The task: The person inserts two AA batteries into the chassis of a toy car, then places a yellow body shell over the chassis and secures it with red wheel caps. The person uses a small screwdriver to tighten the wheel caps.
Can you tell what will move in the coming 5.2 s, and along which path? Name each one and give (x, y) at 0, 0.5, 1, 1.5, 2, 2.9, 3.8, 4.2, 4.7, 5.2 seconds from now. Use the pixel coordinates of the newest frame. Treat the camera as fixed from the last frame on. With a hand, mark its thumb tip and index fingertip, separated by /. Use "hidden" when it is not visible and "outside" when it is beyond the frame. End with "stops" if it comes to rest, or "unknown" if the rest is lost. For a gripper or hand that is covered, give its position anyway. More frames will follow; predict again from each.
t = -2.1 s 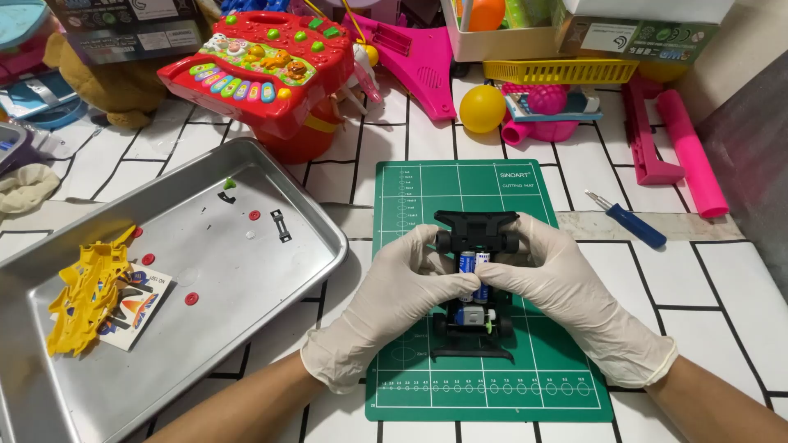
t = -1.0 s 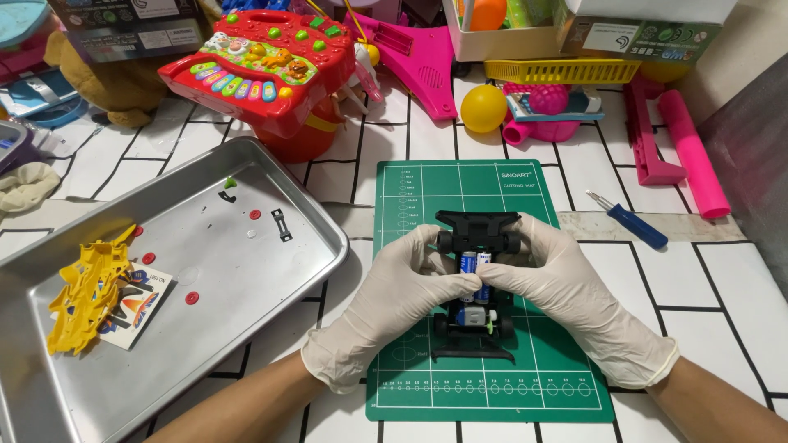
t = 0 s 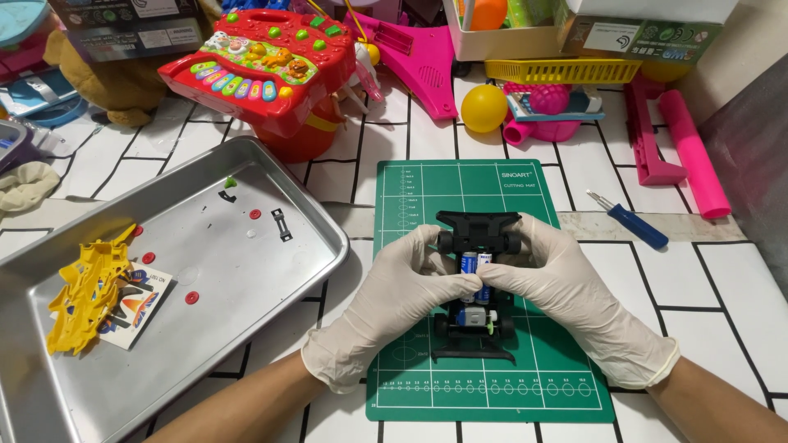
right hand: (466, 272)/(473, 232) (460, 270)/(469, 230) (463, 271)/(471, 231) (464, 269)/(472, 232) (463, 265)/(472, 232) (459, 264)/(466, 228) (477, 266)/(517, 179) (478, 257)/(482, 222) (479, 264)/(476, 222) (478, 257)/(477, 225)

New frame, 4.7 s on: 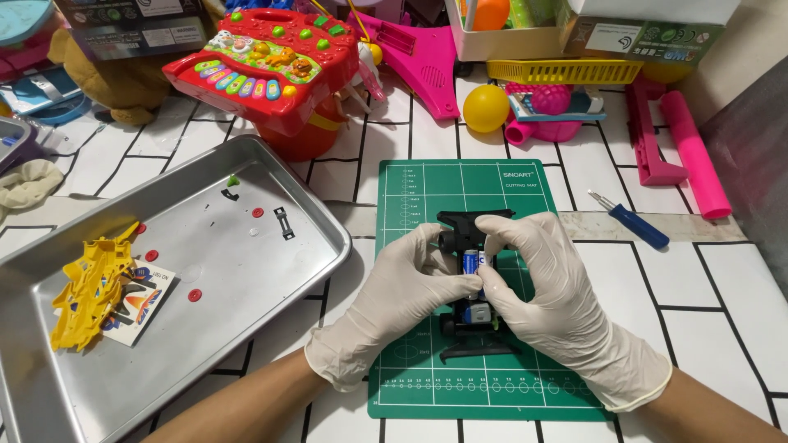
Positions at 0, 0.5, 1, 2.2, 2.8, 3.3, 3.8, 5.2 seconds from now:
black toy car chassis: (477, 284) (476, 283) (476, 282) (474, 267) stops
left hand: (484, 282)/(472, 243) (482, 280)/(471, 243) (480, 280)/(467, 243) (474, 269)/(442, 201) (475, 271)/(443, 198) (477, 276)/(448, 199) (478, 286)/(452, 202) (480, 281)/(457, 206)
right hand: (483, 263)/(480, 222) (482, 256)/(482, 225) (477, 257)/(481, 232) (484, 266)/(503, 186) stops

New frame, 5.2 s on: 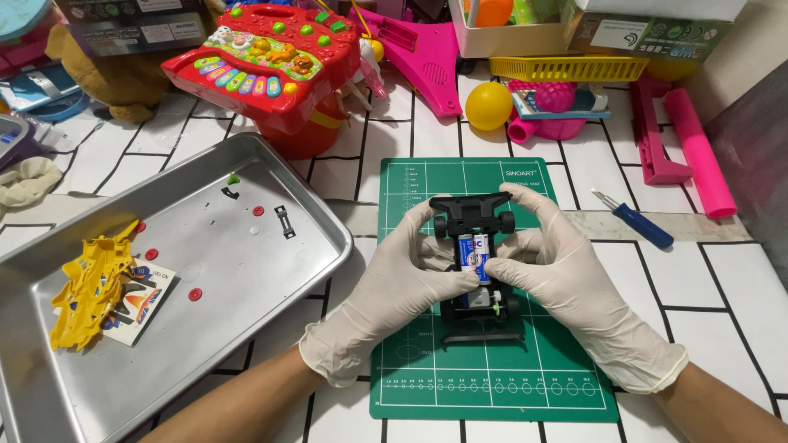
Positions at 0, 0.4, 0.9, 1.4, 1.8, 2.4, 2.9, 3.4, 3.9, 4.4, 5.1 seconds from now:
left hand: (481, 280)/(458, 204) (480, 281)/(460, 204) (480, 282)/(458, 206) (480, 282)/(460, 207) (481, 282)/(457, 207) (481, 282)/(461, 208) (480, 281)/(459, 207) (480, 277)/(455, 201) (464, 255)/(459, 212) (464, 258)/(467, 222) (464, 260)/(463, 225)
right hand: (489, 267)/(504, 187) (488, 266)/(502, 187) (489, 266)/(501, 189) (488, 267)/(500, 189) (488, 266)/(501, 189) (488, 267)/(499, 189) (487, 268)/(499, 190) (483, 269)/(512, 180) (475, 275)/(489, 209) (471, 270)/(470, 244) (490, 264)/(499, 267)

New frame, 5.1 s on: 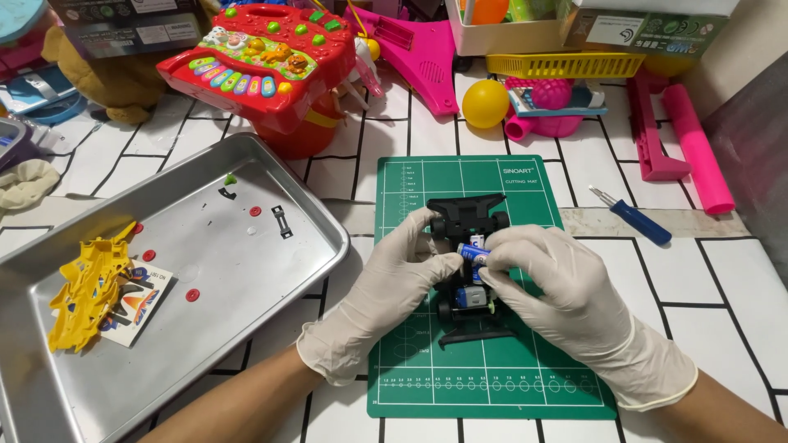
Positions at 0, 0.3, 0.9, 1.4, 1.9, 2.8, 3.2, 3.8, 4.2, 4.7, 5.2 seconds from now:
black toy car chassis: (472, 269) (472, 269) (474, 280) (475, 285) (478, 292) stops
blue and white AA battery: (475, 255) (486, 247) (487, 256) (475, 265) (484, 252) (501, 253) (484, 262) (483, 266) (484, 264) (345, 192) (322, 244)
blue and white AA battery: (478, 268) (478, 264) (483, 278) (484, 286) (486, 281) (476, 256) (468, 257) (465, 265) (465, 263) (317, 207) (308, 226)
left hand: (461, 258)/(460, 224) (459, 258)/(460, 223) (467, 266)/(465, 231) (466, 270)/(445, 211) (466, 279)/(434, 213) (483, 285)/(486, 236) (480, 284)/(478, 245) (480, 285)/(478, 267) (481, 283)/(484, 258) (339, 204)/(346, 169) (321, 247)/(326, 246)
right hand: (487, 262)/(495, 265) (502, 244)/(491, 225) (492, 259)/(484, 245) (485, 271)/(476, 246) (487, 263)/(482, 238) (494, 266)/(494, 241) (482, 281)/(489, 260) (484, 285)/(487, 264) (493, 278)/(492, 262) (515, 232)/(506, 230) (506, 241)/(502, 238)

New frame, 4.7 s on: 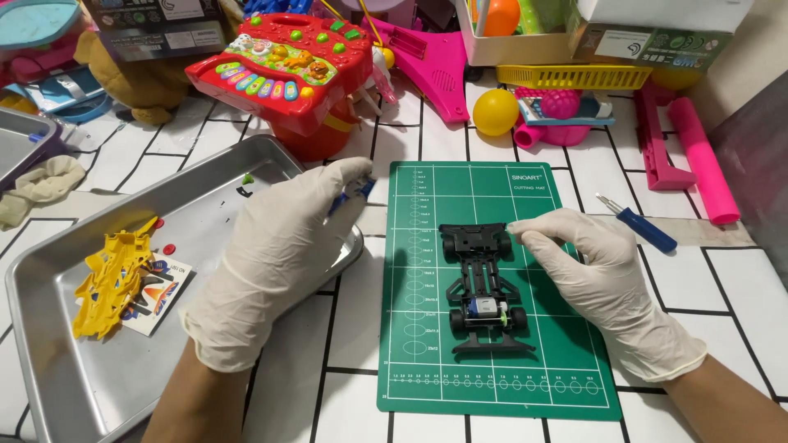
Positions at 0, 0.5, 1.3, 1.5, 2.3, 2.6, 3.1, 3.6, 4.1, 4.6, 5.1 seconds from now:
blue and white AA battery: (363, 190) (337, 240) (328, 254) stops
blue and white AA battery: (339, 201) (328, 220) (315, 243) stops
black plastic battery clip: hidden hidden hidden hidden (503, 266) (495, 253) (490, 254) (490, 261) stops
left hand: (356, 201)/(364, 168) (336, 243)/(341, 242) (293, 252)/(295, 252) (280, 246)/(286, 251) (481, 271)/(467, 249) (475, 250)/(459, 243) (472, 256)/(464, 248) (465, 283)/(477, 242) (462, 285)/(478, 254) (459, 282)/(473, 261) (458, 282)/(468, 265)
right hand: (525, 233)/(516, 231) (516, 241)/(512, 238) (514, 249)/(509, 243) (514, 251)/(507, 245) (500, 273)/(507, 259) (506, 264)/(509, 252) (501, 267)/(500, 257) (502, 261)/(493, 260) stops

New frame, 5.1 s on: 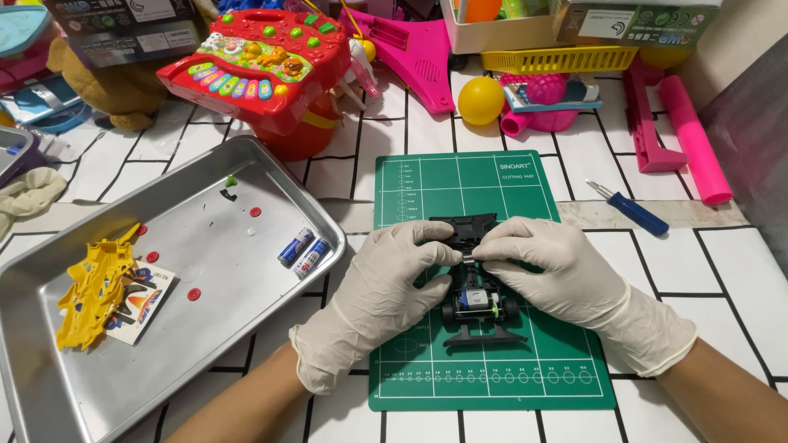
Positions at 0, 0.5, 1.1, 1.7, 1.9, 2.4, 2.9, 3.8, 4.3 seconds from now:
left hand: (444, 278)/(453, 261) (446, 274)/(457, 261) (447, 275)/(455, 263) (447, 275)/(454, 263) (446, 276)/(455, 264) (448, 275)/(451, 272) (448, 274)/(456, 264) (446, 279)/(462, 254) (374, 240)/(374, 217)
right hand: (484, 259)/(472, 257) (483, 259)/(473, 250) (484, 255)/(471, 252) (486, 260)/(466, 247) (487, 264)/(468, 237) (489, 266)/(466, 243) (493, 265)/(471, 245) (488, 260)/(467, 245) (501, 252)/(488, 219)

